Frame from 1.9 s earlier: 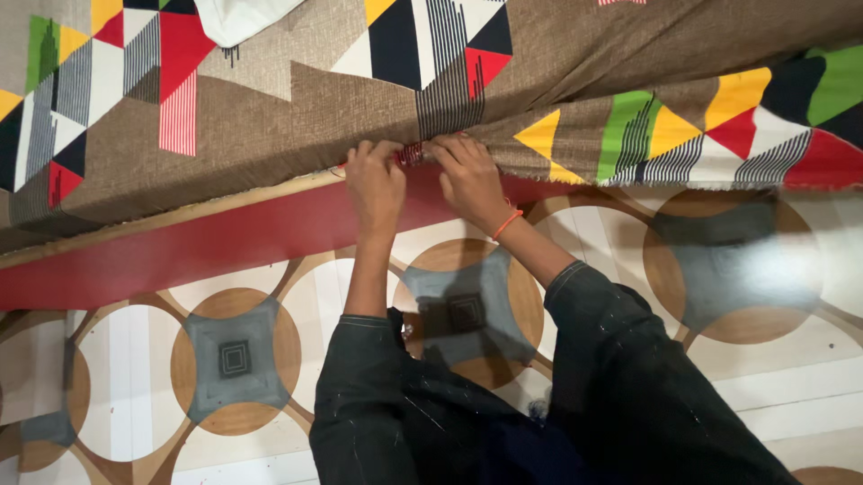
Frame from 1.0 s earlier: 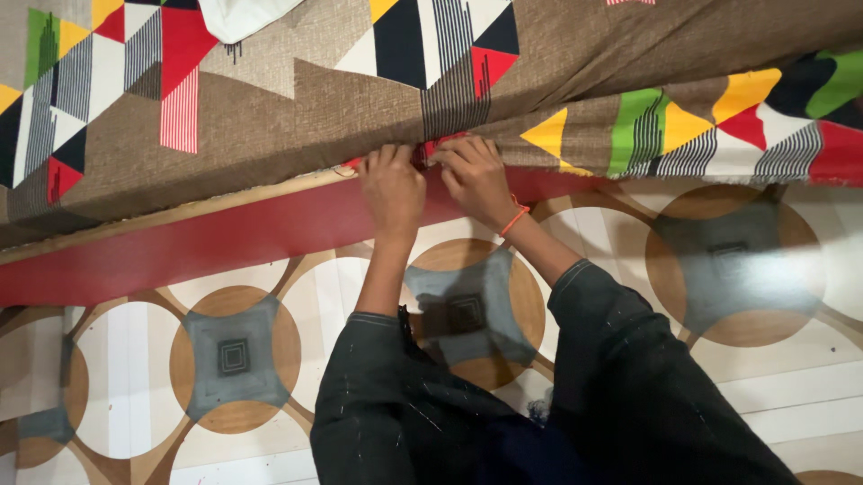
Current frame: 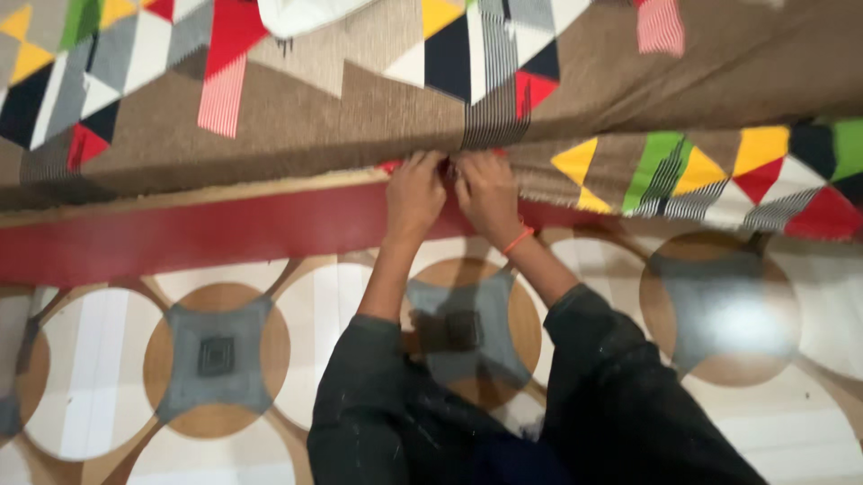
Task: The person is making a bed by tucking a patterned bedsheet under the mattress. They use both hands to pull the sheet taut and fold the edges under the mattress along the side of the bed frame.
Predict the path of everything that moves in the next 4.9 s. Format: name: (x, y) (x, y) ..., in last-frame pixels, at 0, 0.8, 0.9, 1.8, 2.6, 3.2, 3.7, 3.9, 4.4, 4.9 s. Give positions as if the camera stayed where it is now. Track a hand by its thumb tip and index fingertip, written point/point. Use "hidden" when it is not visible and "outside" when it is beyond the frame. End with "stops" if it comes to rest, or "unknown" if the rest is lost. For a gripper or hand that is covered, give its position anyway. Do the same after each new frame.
left hand: (434, 171)/(441, 155) (429, 175)/(429, 161) (430, 175)/(429, 161) (435, 177)/(431, 166) (412, 175)/(409, 166) (424, 180)/(420, 166) (414, 176)/(420, 161) (417, 176)/(419, 162) (424, 175)/(423, 161) (422, 171)/(421, 158)
right hand: (461, 176)/(458, 162) (458, 177)/(450, 154) (459, 179)/(448, 155) (456, 178)/(447, 158) (455, 175)/(445, 160) (446, 181)/(437, 160) stops

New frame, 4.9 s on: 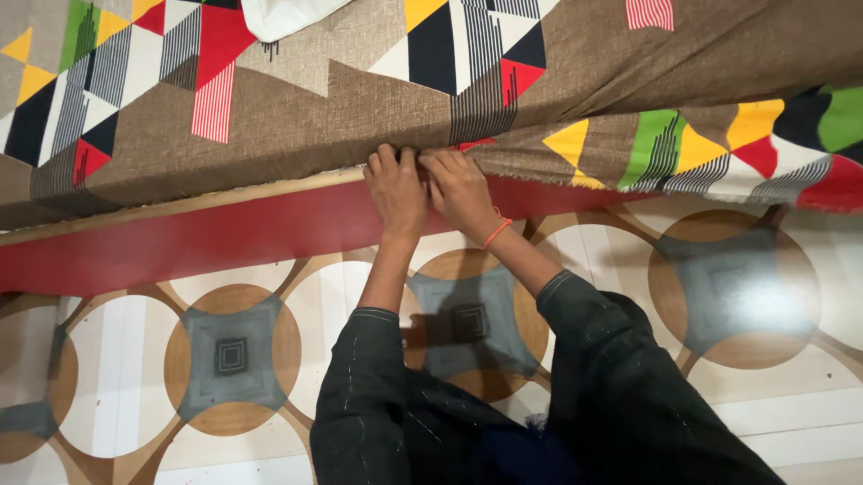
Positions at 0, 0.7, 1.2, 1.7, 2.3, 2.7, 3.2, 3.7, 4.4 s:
left hand: (413, 167)/(411, 154) (382, 170)/(391, 159) (400, 177)/(398, 161) (400, 179)/(400, 163) (371, 174)/(382, 160) (393, 177)/(390, 158) (396, 174)/(391, 156) (355, 175)/(369, 165) (382, 174)/(380, 163)
right hand: (432, 177)/(423, 158) (433, 181)/(420, 151) (426, 184)/(418, 156) (421, 186)/(412, 155) (420, 188)/(406, 153) stops

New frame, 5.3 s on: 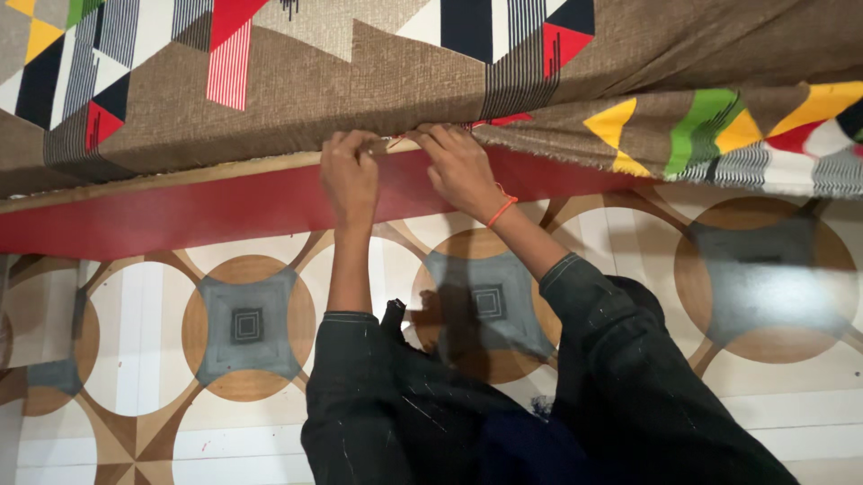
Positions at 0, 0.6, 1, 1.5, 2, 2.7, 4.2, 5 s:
brown bedsheet with colorful geometric pattern: (514, 63) (513, 61) (517, 60) (510, 60) (511, 60) (502, 60) (478, 63) (475, 65)
left hand: (360, 154)/(372, 140) (395, 156)/(393, 141) (399, 143)/(393, 127) (342, 154)/(356, 136) (389, 148)/(382, 139) (339, 148)/(355, 134) (400, 142)/(411, 127) (432, 148)/(429, 132)
right hand: (434, 164)/(411, 131) (434, 166)/(411, 132) (435, 164)/(413, 128) (433, 165)/(408, 128) (433, 166)/(407, 130) (454, 165)/(431, 128) (463, 156)/(447, 125) (463, 155)/(448, 131)

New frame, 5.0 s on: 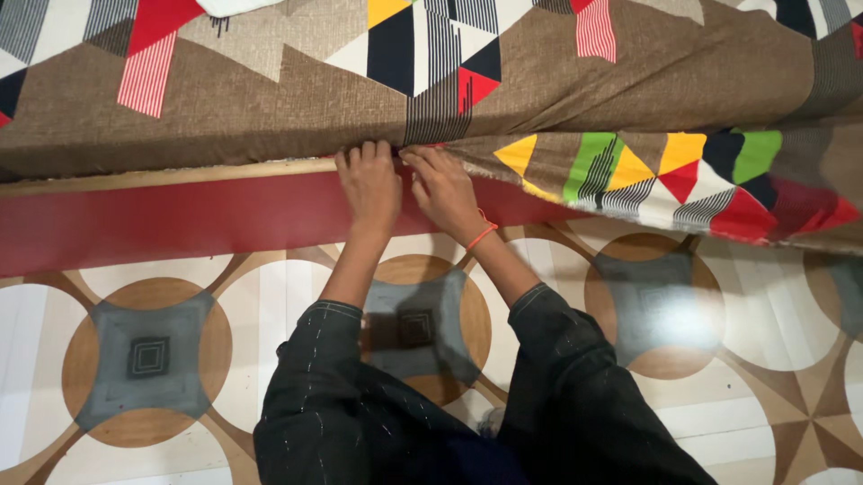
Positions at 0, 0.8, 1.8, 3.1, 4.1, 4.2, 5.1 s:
left hand: (386, 169)/(385, 153) (384, 161)/(394, 145) (413, 166)/(417, 153) (427, 171)/(443, 147) (444, 160)/(441, 149) (434, 170)/(438, 150) (418, 172)/(427, 155)
right hand: (417, 178)/(405, 154) (429, 170)/(428, 155) (466, 165)/(463, 152) (464, 170)/(464, 146) (460, 167)/(458, 147) (459, 169)/(459, 150) (460, 177)/(460, 148)

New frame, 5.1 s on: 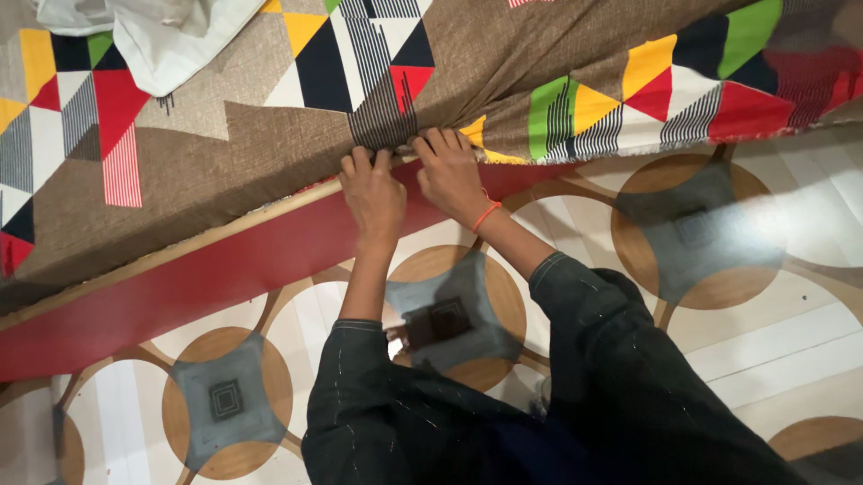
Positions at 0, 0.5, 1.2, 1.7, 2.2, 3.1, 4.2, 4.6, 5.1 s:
brown bedsheet with colorful geometric pattern: (372, 106) (380, 104) (379, 101) (378, 97) (382, 98) (382, 94) (388, 96) (386, 97) (396, 93)
left hand: (385, 176)/(388, 157) (401, 159)/(397, 150) (366, 168)/(375, 154) (384, 159)/(382, 155) (375, 176)/(378, 156) (363, 179)/(362, 160) (333, 180)/(342, 166) (347, 186)/(346, 166) (364, 187)/(355, 162)
right hand: (425, 168)/(415, 141) (423, 169)/(409, 145) (421, 163)/(406, 141) (411, 169)/(396, 145) (407, 168)/(391, 149) (397, 172)/(382, 152) (387, 176)/(366, 154) (385, 178)/(364, 160) (382, 178)/(362, 160)

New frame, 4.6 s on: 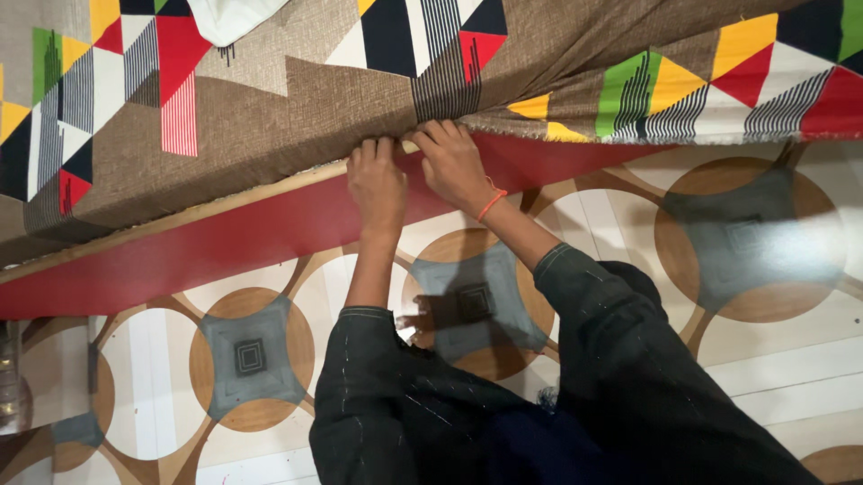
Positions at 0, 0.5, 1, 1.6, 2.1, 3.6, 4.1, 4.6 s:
brown bedsheet with colorful geometric pattern: (437, 74) (447, 71) (442, 76) (441, 75) (438, 77) (420, 109) (418, 114) (427, 109)
left hand: (390, 164)/(391, 144) (406, 167)/(399, 141) (350, 168)/(361, 153) (368, 173)/(368, 156) (364, 173)/(363, 153) (377, 188)/(361, 177) (374, 204)/(365, 180) (374, 196)/(365, 174)
right hand: (429, 158)/(410, 138) (427, 158)/(408, 138) (430, 158)/(411, 143) (422, 163)/(401, 140) (427, 166)/(406, 144) (610, 110)/(611, 97) (604, 115)/(609, 101) (612, 120)/(622, 104)

